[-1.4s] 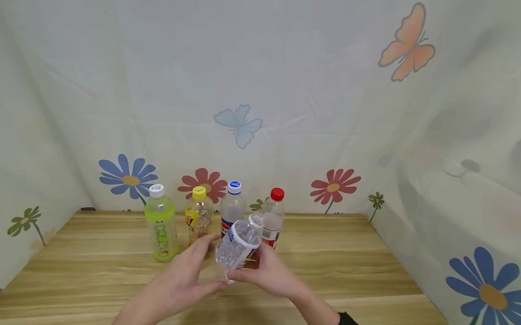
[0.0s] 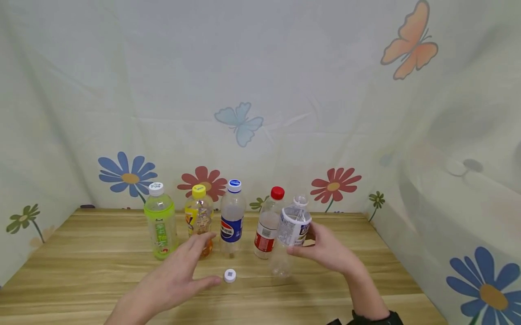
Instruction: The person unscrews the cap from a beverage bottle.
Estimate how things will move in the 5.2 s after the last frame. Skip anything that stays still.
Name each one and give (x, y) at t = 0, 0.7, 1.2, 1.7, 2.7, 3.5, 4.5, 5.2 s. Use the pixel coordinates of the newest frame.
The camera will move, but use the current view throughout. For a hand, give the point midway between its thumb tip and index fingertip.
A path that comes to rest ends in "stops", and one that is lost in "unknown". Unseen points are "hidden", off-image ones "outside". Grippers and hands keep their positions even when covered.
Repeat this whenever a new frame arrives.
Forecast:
clear water bottle with white and blue label: (291, 235) (301, 228) (303, 226) (299, 224) stops
left hand: (227, 251) (223, 245) (221, 241) (220, 240) (209, 228) (192, 213) (174, 207) (163, 205)
right hand: (291, 232) (300, 229) (301, 226) (298, 224) (308, 216) (311, 218) (293, 256) (288, 265)

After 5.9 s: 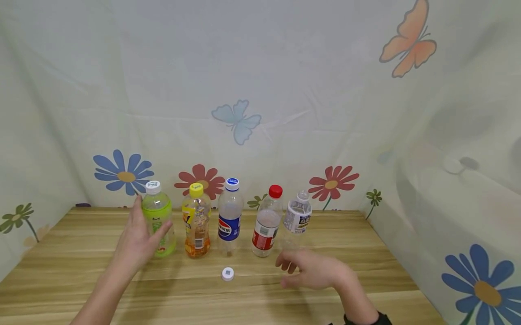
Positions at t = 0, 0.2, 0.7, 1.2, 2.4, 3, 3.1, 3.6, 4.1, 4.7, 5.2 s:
green-labelled tea bottle: (159, 221) (158, 221) (158, 222) (156, 226) (154, 229) (162, 231) (166, 232) (183, 242) (199, 254) (207, 261) (211, 265)
white cap of green tea bottle: (153, 187) (153, 186) (152, 188) (158, 187) (173, 191) (188, 201) (192, 203) (211, 217) (229, 232) (241, 244) (249, 250)
left hand: (161, 205) (160, 205) (161, 207) (163, 208) (167, 212) (178, 221) (180, 223) (197, 234) (213, 245) (222, 254) (229, 258)
right hand: (281, 272) (280, 272) (276, 271) (274, 267) (274, 248) (273, 248) (272, 249) (268, 250) (263, 252) (257, 251) (254, 251)

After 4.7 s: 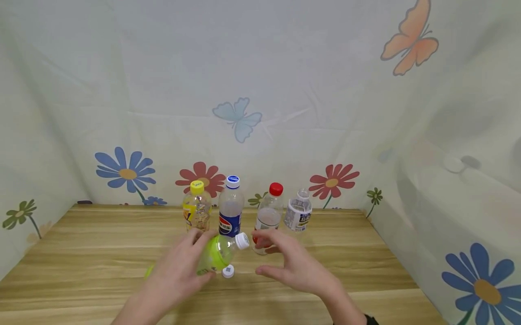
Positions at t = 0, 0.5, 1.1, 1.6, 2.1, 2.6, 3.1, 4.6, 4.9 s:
green-labelled tea bottle: (208, 258) (212, 261) (217, 263) stops
white cap of green tea bottle: (242, 241) (249, 247) (256, 248) (257, 244) (258, 245) (259, 242) (259, 241) (260, 244) (258, 246)
left hand: (223, 251) (230, 255) (237, 257) (234, 256) (235, 259) (229, 259) stops
right hand: (257, 249) (254, 249) (256, 245) (258, 242) (258, 243) (259, 240) (260, 238) (261, 242) (260, 244)

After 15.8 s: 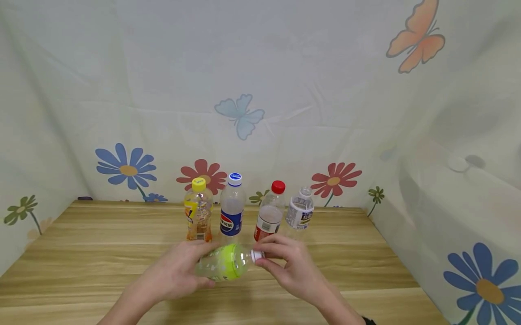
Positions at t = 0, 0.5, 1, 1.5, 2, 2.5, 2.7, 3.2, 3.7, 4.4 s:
right hand: (257, 254) (258, 257) (258, 255) (261, 244) (261, 249) (260, 251) (259, 252) (258, 256) (258, 256) (260, 245)

